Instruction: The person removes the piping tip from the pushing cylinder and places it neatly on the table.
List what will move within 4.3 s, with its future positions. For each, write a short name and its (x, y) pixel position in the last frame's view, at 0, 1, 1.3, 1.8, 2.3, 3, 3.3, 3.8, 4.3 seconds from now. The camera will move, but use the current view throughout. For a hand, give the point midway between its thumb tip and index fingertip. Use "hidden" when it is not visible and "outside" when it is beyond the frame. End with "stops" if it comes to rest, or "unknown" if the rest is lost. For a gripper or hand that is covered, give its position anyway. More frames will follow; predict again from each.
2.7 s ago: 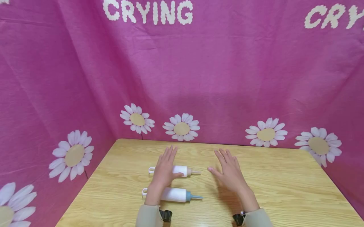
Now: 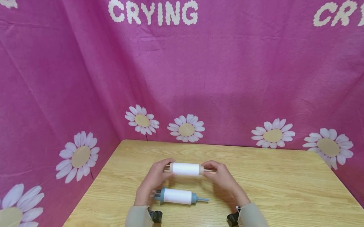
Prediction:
white piping cylinder with pink plunger: (184, 169) (197, 170) (202, 171) (212, 172) (218, 172) (215, 172) (215, 172) stops
pink screw ring: (201, 170) (215, 171) (221, 172) (231, 174) (237, 174) (234, 174) stops
long pink piping tip: (208, 170) (222, 173) (228, 173) (239, 175) (244, 175) (242, 175) stops
left hand: (179, 165) (191, 166) (196, 167) (205, 168) (210, 168) (207, 168) stops
right hand: (202, 167) (215, 169) (221, 170) (231, 171) (237, 170) (234, 169) (233, 171) (230, 171) (231, 169)

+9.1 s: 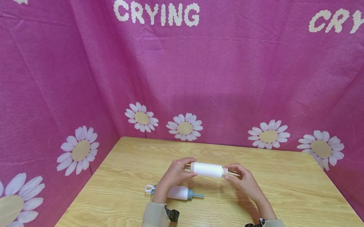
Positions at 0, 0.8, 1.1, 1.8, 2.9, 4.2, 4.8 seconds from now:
white piping cylinder with pink plunger: (206, 170) (205, 171) (205, 175) (202, 177) stops
pink screw ring: (226, 172) (230, 171) (229, 172) (229, 172) (229, 173) (217, 176) (214, 175)
long pink piping tip: (233, 173) (237, 173) (237, 174) (236, 174) (236, 175) (224, 178) (221, 179)
left hand: (199, 165) (198, 167) (197, 169) (196, 172) (196, 168) (216, 174) (214, 173)
right hand: (225, 169) (230, 169) (229, 169) (229, 169) (229, 170) (218, 174) (222, 172)

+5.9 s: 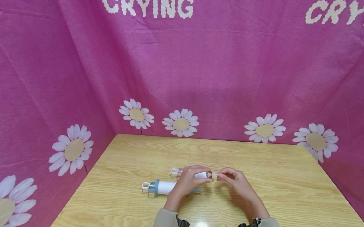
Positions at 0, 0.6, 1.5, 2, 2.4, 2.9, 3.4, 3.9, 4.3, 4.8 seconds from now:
pink screw ring: (214, 175) (213, 175) (214, 175) (218, 173) (225, 173) (236, 173) (247, 175) (256, 177) (262, 178) (262, 178)
long pink piping tip: (218, 176) (216, 175) (208, 174) (208, 173) (210, 172) (216, 173) (223, 174) (230, 176) (236, 178) (238, 178)
left hand: (213, 172) (212, 172) (210, 171) (207, 170) (210, 170) (216, 170) (223, 172) (230, 174) (236, 175) (236, 176)
right hand: (219, 172) (217, 169) (214, 170) (218, 169) (225, 169) (236, 169) (247, 170) (256, 172) (262, 174) (262, 174)

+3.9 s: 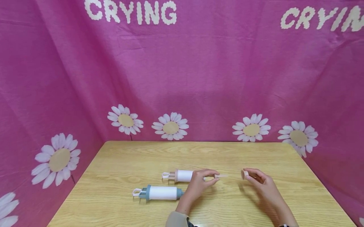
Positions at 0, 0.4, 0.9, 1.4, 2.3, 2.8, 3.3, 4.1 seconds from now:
pink screw ring: (245, 175) (251, 175) (251, 175) (251, 177) (249, 180) (251, 182) stops
long pink piping tip: (220, 176) (226, 177) (227, 177) (228, 178) (227, 179) (228, 179) stops
left hand: (220, 173) (225, 175) (226, 175) (227, 175) (226, 176) (227, 177) (229, 179) (230, 180)
right hand: (244, 170) (250, 171) (251, 171) (250, 172) (247, 176) stops

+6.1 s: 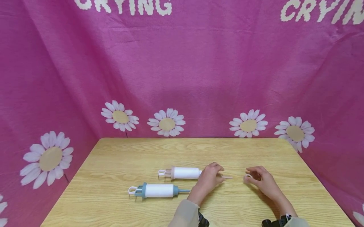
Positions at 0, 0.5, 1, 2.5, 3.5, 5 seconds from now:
white and blue piping syringe: (159, 190) (159, 190) (159, 190) (159, 189) (163, 187) (198, 188)
left hand: (225, 172) (218, 171) (198, 174) (151, 185) (154, 184) (187, 184)
right hand: (245, 170) (234, 167) (216, 167) (177, 187) (181, 183) (216, 184)

